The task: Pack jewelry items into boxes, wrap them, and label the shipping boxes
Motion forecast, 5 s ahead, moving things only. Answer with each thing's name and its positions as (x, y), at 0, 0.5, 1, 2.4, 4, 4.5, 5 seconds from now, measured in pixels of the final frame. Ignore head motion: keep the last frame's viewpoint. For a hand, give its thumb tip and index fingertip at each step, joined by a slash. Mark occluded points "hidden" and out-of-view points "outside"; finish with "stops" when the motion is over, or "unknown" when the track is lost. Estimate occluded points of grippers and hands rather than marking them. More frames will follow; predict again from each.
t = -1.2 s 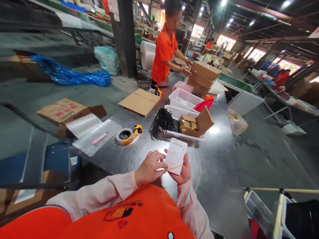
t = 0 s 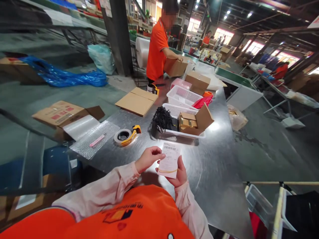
white shipping label: (169, 160) (165, 155) (166, 156) (164, 148) (157, 154) (157, 153) (159, 149)
left hand: (167, 157)/(161, 155) (162, 151)/(158, 152) (163, 152)/(160, 149) (154, 141)/(151, 153) unknown
right hand: (179, 153)/(165, 153) (168, 165)/(163, 154) (168, 173)/(163, 153) (165, 147)/(165, 148) (160, 177)/(158, 174) (161, 169)/(155, 169) (176, 161)/(169, 156)

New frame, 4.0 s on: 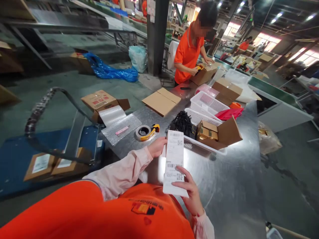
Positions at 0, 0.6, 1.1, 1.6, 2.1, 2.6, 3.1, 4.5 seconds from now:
white shipping label: (174, 163) (172, 160) (174, 155) (175, 154) (175, 155) (176, 157) (177, 157) (174, 161)
small gold jewelry box: hidden hidden hidden hidden (203, 133) (203, 135) (209, 135) hidden
right hand: (174, 189)/(172, 185) (173, 178)/(168, 176) (189, 174)/(183, 166) (217, 139)/(215, 136) (207, 141)/(205, 131) (205, 142)/(203, 133) (205, 139)/(212, 132) (173, 174)/(178, 175)

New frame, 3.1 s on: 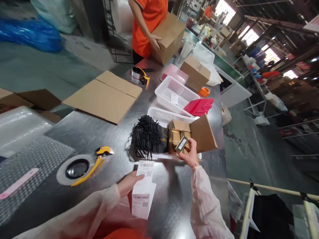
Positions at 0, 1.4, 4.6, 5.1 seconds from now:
white shipping label: (144, 189) (143, 184) (206, 223) outside
right hand: (178, 152)/(185, 140) (144, 206)/(151, 199) (207, 231)/(200, 221) (204, 162)/(196, 155)

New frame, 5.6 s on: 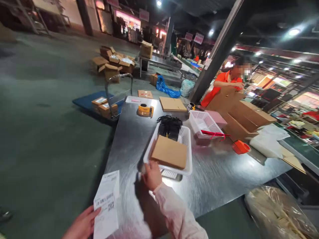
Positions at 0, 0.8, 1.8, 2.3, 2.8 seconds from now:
white shipping label: (107, 204) (158, 176) (212, 159) (271, 198) (252, 181)
white plastic order basket: (169, 151) (185, 186) (211, 170) stops
open cardboard box of small gold boxes: (169, 153) (179, 180) (197, 160) stops
bundle of black drawstring pouches: (170, 127) (202, 161) (219, 154) stops
left hand: (104, 209)/(103, 200) (158, 179)/(161, 174) (200, 147)/(194, 141) (251, 184)/(240, 179) (231, 171)/(225, 171)
right hand: (146, 174)/(146, 164) (196, 182)/(196, 187) (205, 211)/(207, 194) (255, 208)/(259, 191) (240, 191)/(231, 181)

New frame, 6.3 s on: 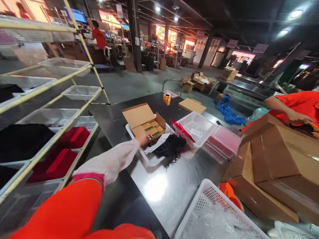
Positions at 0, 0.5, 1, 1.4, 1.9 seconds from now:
small gold jewelry box: hidden (156, 133) (178, 161) (195, 166) (192, 177)
clear bubble wrap bag: hidden (217, 238) (220, 231) (219, 229) (217, 229)
left hand: (149, 139)/(152, 138) (152, 136)/(152, 132) (176, 159)/(181, 162) (191, 170)/(199, 166) (189, 178)/(196, 173)

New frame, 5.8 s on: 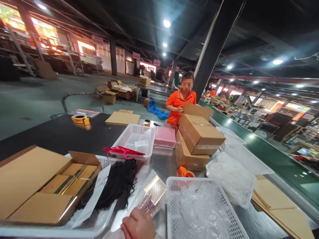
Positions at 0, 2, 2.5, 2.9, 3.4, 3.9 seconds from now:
small gold jewelry box: (154, 190) (152, 186) (146, 186) (147, 200) (148, 192) (141, 193)
clear bubble wrap bag: (149, 193) (147, 190) (141, 192) (138, 214) (139, 193) (133, 189)
right hand: (118, 227)/(124, 227) (120, 224)/(123, 227) (132, 218)/(132, 209) (147, 201)/(145, 195) (149, 191)/(149, 187) (142, 194)/(141, 186)

